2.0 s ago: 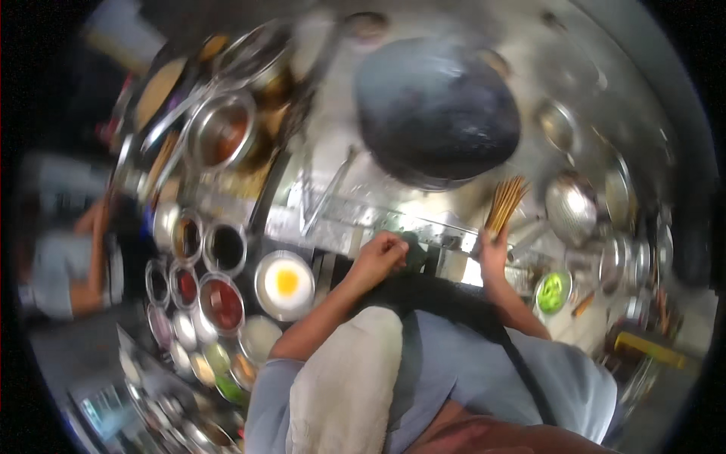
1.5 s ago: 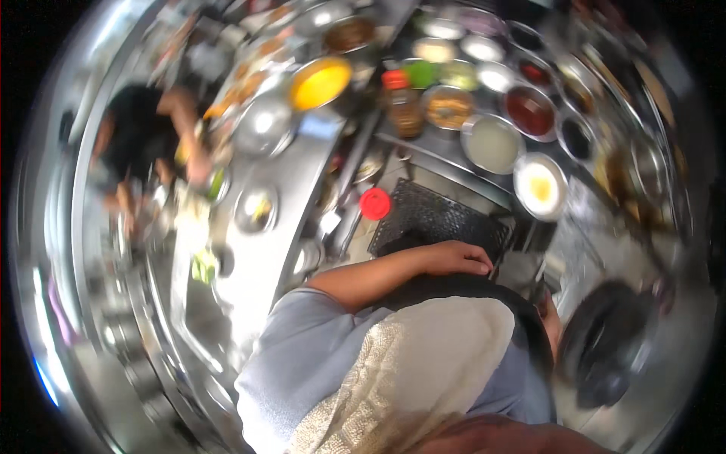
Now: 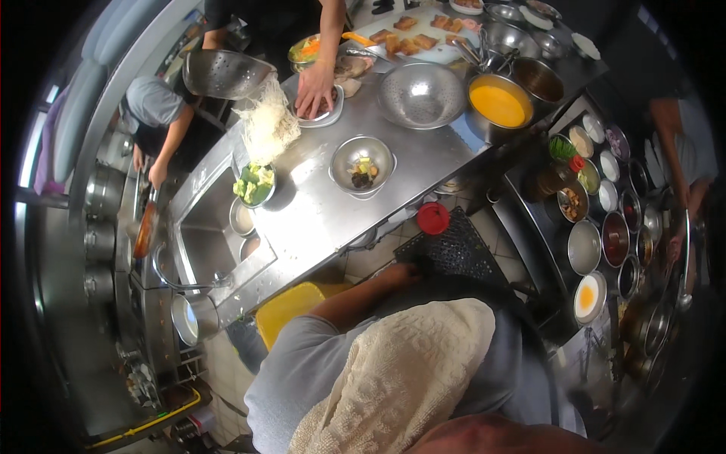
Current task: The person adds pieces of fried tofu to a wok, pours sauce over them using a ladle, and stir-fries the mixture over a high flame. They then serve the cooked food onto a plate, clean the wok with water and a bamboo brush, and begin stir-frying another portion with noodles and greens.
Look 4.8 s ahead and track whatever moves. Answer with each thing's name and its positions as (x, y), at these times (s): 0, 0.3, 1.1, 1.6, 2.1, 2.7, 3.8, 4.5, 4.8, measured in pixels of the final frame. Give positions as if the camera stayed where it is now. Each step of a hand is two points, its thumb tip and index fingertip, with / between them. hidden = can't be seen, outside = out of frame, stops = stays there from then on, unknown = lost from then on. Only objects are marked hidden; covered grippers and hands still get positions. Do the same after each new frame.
small steel bowl: (319, 102) (319, 102) (319, 101) (447, 149) (585, 339) outside (302, 240) hidden hidden
fried tofu pieces with greens: hidden (315, 99) (320, 99) (445, 154) (576, 327) (558, 442) stops
white square plate: (321, 111) (321, 111) (321, 111) (321, 111) (321, 111) (321, 111) (321, 111) (329, 95) (338, 122)
left hand: (420, 281)/(418, 274) (403, 231)/(402, 230) (315, 113)/(320, 116) (409, 163)/(414, 170) (562, 308)/(562, 307) (549, 331)/(545, 329) (305, 269)/(313, 264) (330, 110)/(326, 112) (315, 113)/(318, 116)
right hand: (506, 310)/(508, 300) (504, 311)/(506, 302) (496, 318)/(499, 313) (509, 232)/(501, 221) (560, 360)/(560, 353) outside (404, 245)/(400, 233) (506, 306)/(506, 299) (509, 304)/(509, 297)

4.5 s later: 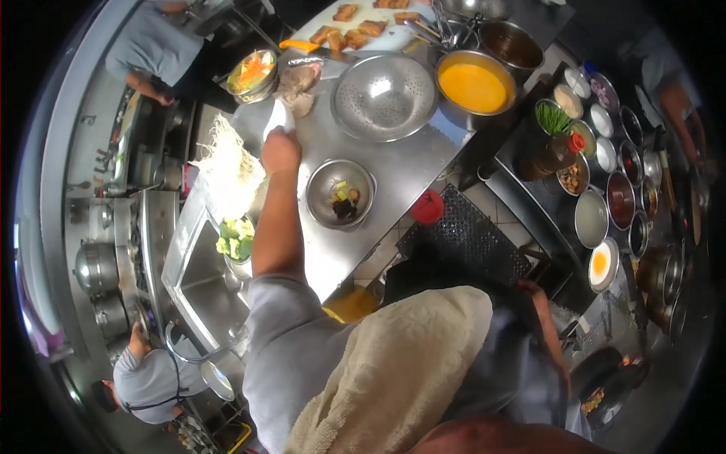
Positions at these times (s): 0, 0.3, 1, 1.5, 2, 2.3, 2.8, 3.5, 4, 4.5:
black wok: (607, 386) (607, 386) (607, 386) (607, 386) (607, 386) (607, 386) (607, 386) (600, 398) (602, 398) (602, 407)
fried tofu pieces with greens: (593, 400) (593, 400) (593, 400) (593, 400) (593, 400) (593, 400) (593, 400) (596, 401) (609, 417) (596, 404)
white square plate: (279, 120) (297, 150) (291, 265) (329, 206) hidden hidden hidden hidden hidden hidden
dark grey cloth: (559, 352) (559, 352) (559, 352) (559, 352) (559, 352) (559, 352) (603, 333) (582, 384) (583, 380) (590, 386)
long steel ladle: hidden hidden hidden hidden outside outside outside (572, 430) (581, 427) (591, 439)
left hand: (285, 138)/(282, 140) (269, 149)/(273, 150) (317, 300)/(312, 298) (362, 229)/(359, 229) (563, 268)/(572, 263) (566, 355)/(580, 347) (608, 332)/(603, 336) (592, 383)/(588, 384) (594, 374)/(588, 378) (607, 385)/(595, 381)
right hand: (521, 290)/(519, 282) (523, 285)/(522, 278) (373, 220)/(368, 222) (442, 214)/(437, 201) (550, 408)/(552, 409) outside outside outside (527, 448)/(540, 449) (553, 430)/(555, 432)

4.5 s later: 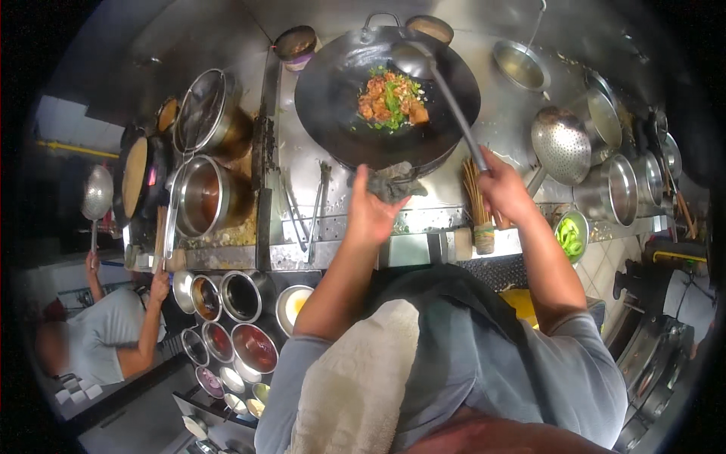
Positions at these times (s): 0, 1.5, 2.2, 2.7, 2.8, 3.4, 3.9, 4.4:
black wok: (388, 99) (390, 98) (387, 98) (390, 98) (390, 98) (391, 99) (389, 113) (382, 112)
fried tofu pieces with greens: (391, 100) (384, 102) (384, 110) (388, 113) (390, 111) (384, 116) (385, 85) (382, 103)
dark grey cloth: (395, 184) (390, 204) (378, 194) (356, 228) (361, 218) (405, 179) (406, 211) (400, 191)
long steel ladle: (450, 102) (454, 105) (472, 131) (456, 153) (447, 145) (452, 132) (449, 148) (453, 178)
left hand: (368, 168)/(381, 167) (368, 179)/(379, 183) (359, 174)/(363, 184) (346, 203)/(336, 227) (349, 197)/(339, 219) (386, 164)/(398, 168) (395, 206)/(403, 199) (390, 188)/(402, 183)
right hand: (487, 185)/(482, 153) (488, 186)/(485, 155) (525, 227)/(523, 193) (518, 230)/(507, 196) (506, 228)/(496, 194) (527, 228)/(517, 189) (511, 234)/(504, 195) (534, 259)/(522, 217)

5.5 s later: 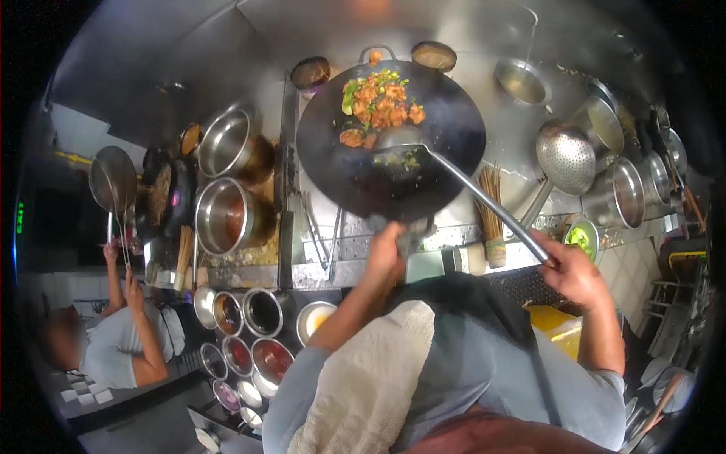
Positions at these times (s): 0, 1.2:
black wok: (390, 141) (646, 256)
fried tofu pieces with greens: (380, 104) (647, 235)
dark grey cloth: (408, 233) (565, 299)
long steel ladle: (467, 185) (634, 312)
left hand: (398, 226)/(406, 225) (570, 303)/(563, 307)
right hand: (546, 271)/(534, 232) (587, 362)/(603, 344)

